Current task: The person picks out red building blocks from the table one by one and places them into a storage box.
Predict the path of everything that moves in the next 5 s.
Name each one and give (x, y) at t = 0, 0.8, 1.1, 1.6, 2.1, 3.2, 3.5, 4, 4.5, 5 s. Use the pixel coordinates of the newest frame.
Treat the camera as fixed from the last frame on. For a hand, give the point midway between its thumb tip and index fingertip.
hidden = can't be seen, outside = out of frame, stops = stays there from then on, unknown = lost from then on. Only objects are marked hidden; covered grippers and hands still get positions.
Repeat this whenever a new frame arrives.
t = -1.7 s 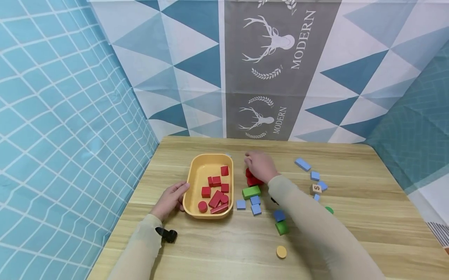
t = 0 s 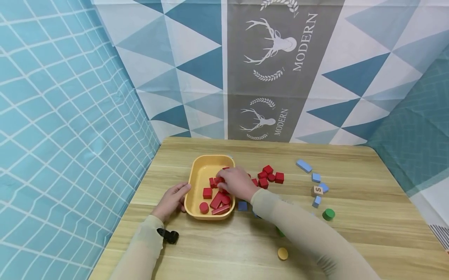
red triangular block: (220, 180) (216, 190) stops
red cylinder block: (249, 176) (249, 176) (249, 176) (249, 176) hidden (246, 178) (246, 176) (230, 168) (227, 179) (227, 180)
right hand: (212, 184) (213, 192) (214, 191) (214, 190) (228, 170) (244, 182) (245, 180) (225, 172) (225, 182) (227, 184)

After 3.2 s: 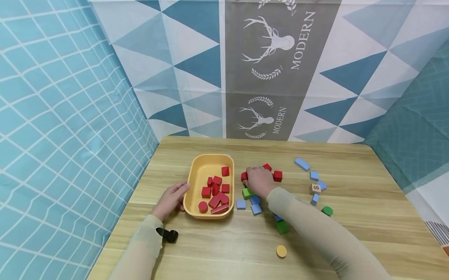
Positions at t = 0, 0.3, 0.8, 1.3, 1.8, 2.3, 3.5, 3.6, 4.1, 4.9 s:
red cylinder block: (245, 177) (245, 175) (228, 167) (226, 178) stops
right hand: (243, 181) (243, 179) (224, 171) (223, 181) (225, 183) (225, 183) (224, 167) (237, 166) (250, 182) (248, 181)

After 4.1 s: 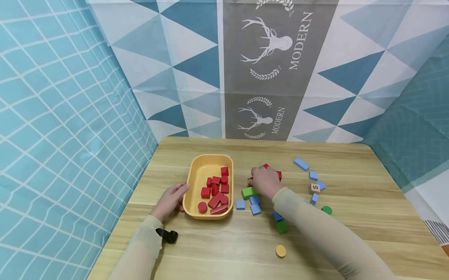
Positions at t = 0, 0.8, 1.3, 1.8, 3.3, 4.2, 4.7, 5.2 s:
red cube block: (250, 181) (250, 181) (247, 181) (218, 179) (199, 208) stops
red cube block: (261, 184) (261, 184) (261, 184) (261, 184) (261, 184) (259, 186) (221, 182) (207, 194)
right hand: (249, 182) (248, 181) (240, 183) (210, 179) (192, 207) (255, 190) (217, 184) (203, 197)

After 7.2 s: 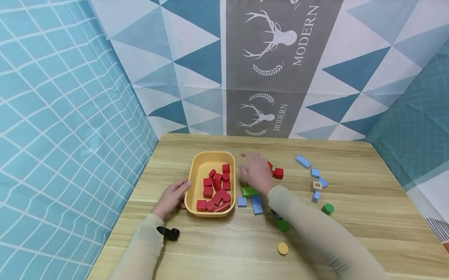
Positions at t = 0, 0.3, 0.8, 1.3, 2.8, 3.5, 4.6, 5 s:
red cube block: (270, 165) (268, 165) (266, 166) (249, 155) (201, 189) stops
red cylinder block: (262, 171) (262, 171) (262, 171) (262, 171) (262, 171) (260, 175) (230, 168) (214, 185)
right hand: (236, 161) (266, 152) (261, 166) (242, 156) (199, 187) (255, 176) (218, 171) (207, 191)

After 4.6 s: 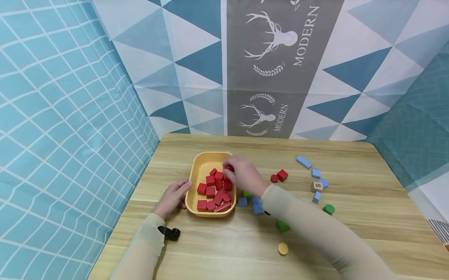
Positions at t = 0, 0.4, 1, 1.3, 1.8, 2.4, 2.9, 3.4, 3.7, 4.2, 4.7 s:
red cylinder block: (229, 168) (213, 184) (213, 186) (212, 185) (212, 182) (210, 178) stops
red cube block: (282, 175) (282, 175) (282, 175) (282, 175) (282, 175) (282, 175) (280, 173) (225, 173) (215, 186) stops
right hand: (219, 171) (208, 191) (210, 192) (209, 192) (208, 191) (265, 157) (274, 174) (217, 175) (207, 189) stops

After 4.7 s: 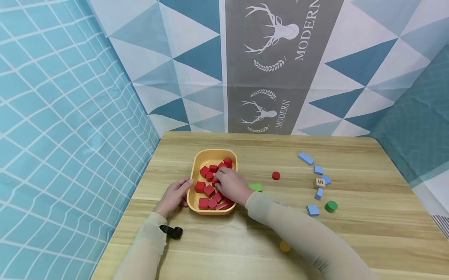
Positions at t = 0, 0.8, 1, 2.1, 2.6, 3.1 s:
red cylinder block: (276, 175) (276, 175) (276, 175) (230, 170) (217, 180) (219, 184)
right hand: (211, 185) (214, 182) (238, 169) (228, 172) (213, 188) (215, 190)

